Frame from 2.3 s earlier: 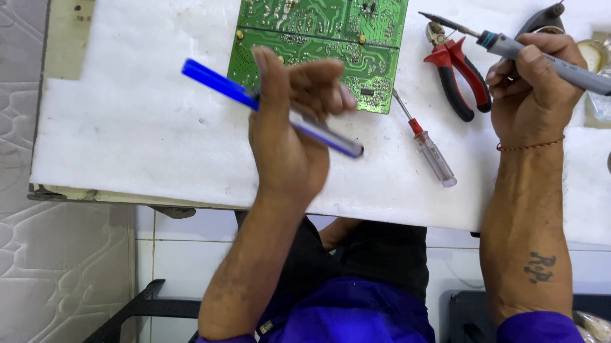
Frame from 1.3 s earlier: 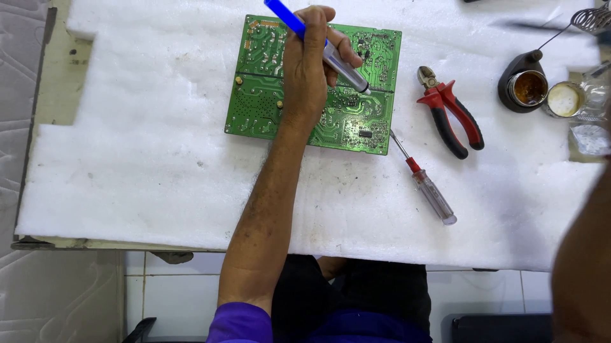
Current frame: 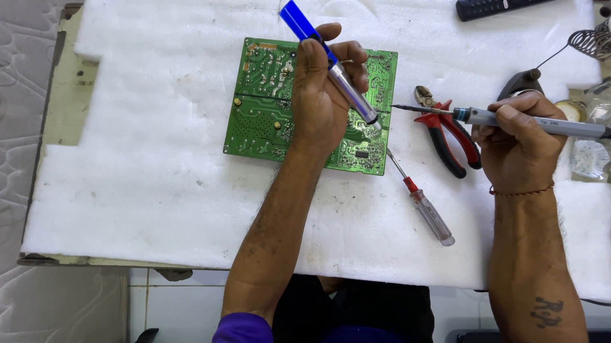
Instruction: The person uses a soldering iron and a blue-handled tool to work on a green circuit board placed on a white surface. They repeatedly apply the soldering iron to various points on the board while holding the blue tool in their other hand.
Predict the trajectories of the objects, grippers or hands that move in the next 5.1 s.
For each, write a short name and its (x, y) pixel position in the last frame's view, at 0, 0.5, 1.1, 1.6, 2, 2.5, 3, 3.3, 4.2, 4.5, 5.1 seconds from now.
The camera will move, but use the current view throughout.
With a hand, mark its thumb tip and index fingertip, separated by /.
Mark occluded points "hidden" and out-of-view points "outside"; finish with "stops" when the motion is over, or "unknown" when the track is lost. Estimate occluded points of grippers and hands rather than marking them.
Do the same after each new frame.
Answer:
blue and silver desoldering pump: (332, 67) (330, 76) (322, 66) (318, 74) (325, 78) stops
grey soldering iron: (511, 120) (508, 120) (502, 120) (491, 121) (487, 120) (488, 119) (488, 119) (489, 119) (489, 117) (488, 118) (486, 121)
left hand: (311, 42)/(339, 32) (333, 55)/(336, 53) (304, 40)/(335, 54) (320, 62)/(329, 60) (328, 64)/(340, 67) (327, 63)/(335, 68) (330, 64)/(337, 68) stops
right hand: (502, 113)/(497, 112) (500, 111)/(495, 113) (497, 112)/(490, 112) (482, 109)/(481, 118) (474, 111)/(475, 118) (478, 113)/(478, 118) (477, 109)/(478, 116) (477, 109)/(478, 115) (476, 110)/(478, 117) (475, 109)/(476, 116) (472, 117)/(475, 115)

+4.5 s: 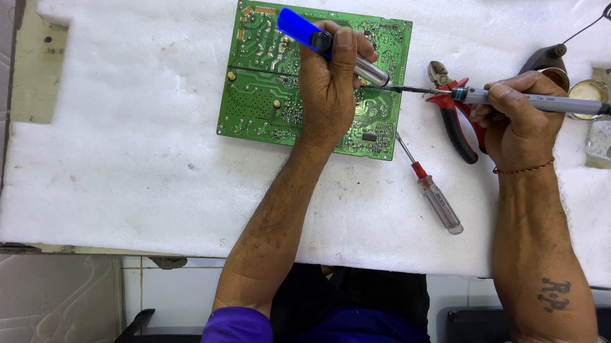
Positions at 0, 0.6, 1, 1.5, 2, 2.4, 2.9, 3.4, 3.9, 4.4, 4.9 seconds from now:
blue and silver desoldering pump: (337, 50) (336, 51) (337, 50) (342, 52) (354, 57) (297, 45) (308, 45) stops
grey soldering iron: (508, 99) (505, 103) (506, 100) (507, 99) (509, 99) (531, 110) (466, 163) (453, 160) (468, 155) (476, 144) (485, 130)
left hand: (344, 37)/(351, 41) (344, 37)/(351, 41) (355, 38)/(351, 37) (360, 40)/(357, 40) (382, 54)/(377, 49) (292, 27)/(300, 24) (317, 31)/(317, 22) stops
right hand: (494, 89)/(495, 97) (490, 98)/(493, 96) (491, 93)/(492, 95) (492, 93)/(493, 97) (499, 94)/(497, 98) (524, 103)/(518, 93) (452, 150)/(460, 139) (444, 149)/(451, 144) (453, 143)/(462, 133) (471, 136)/(471, 124) (479, 123)/(472, 119)

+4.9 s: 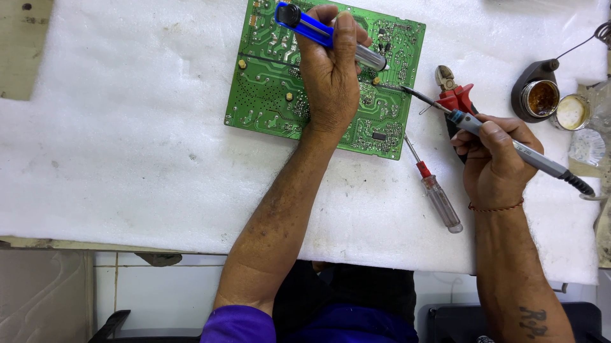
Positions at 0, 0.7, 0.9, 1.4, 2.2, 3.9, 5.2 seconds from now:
blue and silver desoldering pump: (333, 39) (330, 42) (330, 43) (331, 43) (331, 43) hidden (229, 94)
grey soldering iron: (490, 134) (497, 128) (497, 133) (492, 132) (491, 133) (486, 150) (475, 154)
right hand: (486, 127)/(478, 124) (498, 122)/(488, 118) (499, 129)/(492, 127) (489, 124)/(483, 127) (489, 126)/(483, 125) (484, 140)/(480, 132) (464, 142)/(465, 131)

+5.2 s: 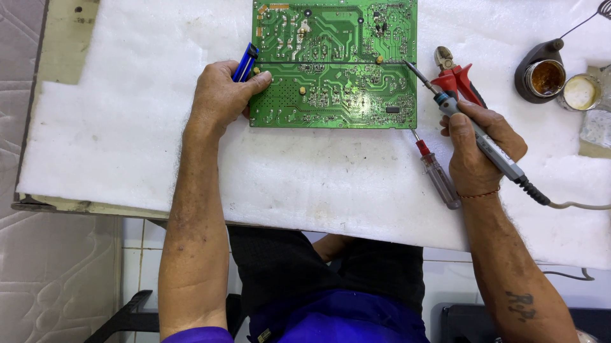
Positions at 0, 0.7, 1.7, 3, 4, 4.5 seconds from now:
grey soldering iron: (468, 127) (455, 134) (457, 133) (456, 136) (452, 136) (449, 135)
right hand: (456, 115)/(458, 105) (442, 121)/(451, 113) (445, 120)/(453, 113) (444, 122)/(451, 114) (438, 123)/(446, 116) (438, 122)/(445, 116)

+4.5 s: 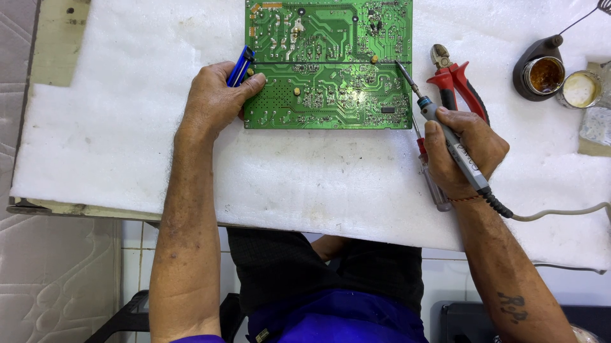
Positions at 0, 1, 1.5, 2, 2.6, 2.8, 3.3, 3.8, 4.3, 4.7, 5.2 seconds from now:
blue and silver desoldering pump: (235, 76) (236, 78) (236, 78) (238, 77) (239, 53) (283, 40) (394, 8) (376, 10) (379, 11) stops
grey soldering iron: (446, 134) (453, 135) (453, 135) (452, 135) (458, 135) (457, 133) (460, 131) (459, 131) (454, 132) (442, 136) (454, 133)
left hand: (263, 76)/(254, 85) (262, 77)/(257, 82) (263, 77)/(257, 84) (263, 77)/(256, 84) outside unknown
right hand: (434, 121)/(442, 115) (438, 121)/(448, 113) (440, 122)/(449, 113) (438, 122)/(448, 113) (444, 118)/(451, 113) (445, 118)/(451, 113) (447, 118)/(453, 111) (446, 119)/(452, 112) (444, 120)/(452, 113) (425, 125)/(437, 120) (440, 122)/(450, 115)

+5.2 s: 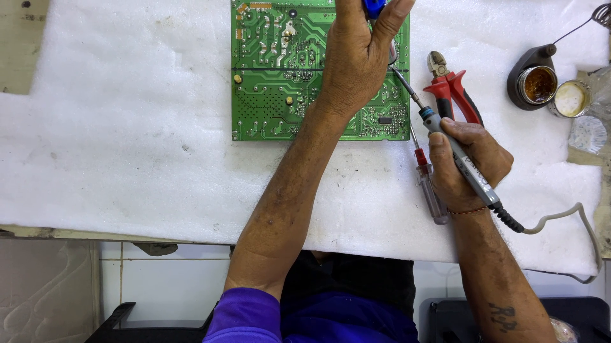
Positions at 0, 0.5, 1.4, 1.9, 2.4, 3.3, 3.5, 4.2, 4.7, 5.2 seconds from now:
blue and silver desoldering pump: (381, 21) (387, 18) (307, 6) (337, 23) (342, 21) (343, 28) (342, 29) (328, 21) (346, 44) (349, 47)
grey soldering iron: (451, 147) (477, 144) (485, 140) (479, 139) (532, 115) (513, 79) (512, 76) (516, 24) (497, 18) (494, 19)
left hand: (404, 3)/outside (412, 9)/outside outside outside/(344, 6) outside outside outside (358, 39)/(345, 36) (371, 83)/(343, 49) (373, 85)/(346, 52)
right hand: (437, 135)/(447, 127) (465, 132)/(472, 122) (476, 131)/(478, 121) (470, 129)/(471, 118) (517, 104)/(521, 101) (502, 68)/(503, 76) (502, 59)/(505, 73) (529, 5)/(529, 17) outside/(510, 10) (499, 1)/(505, 16)

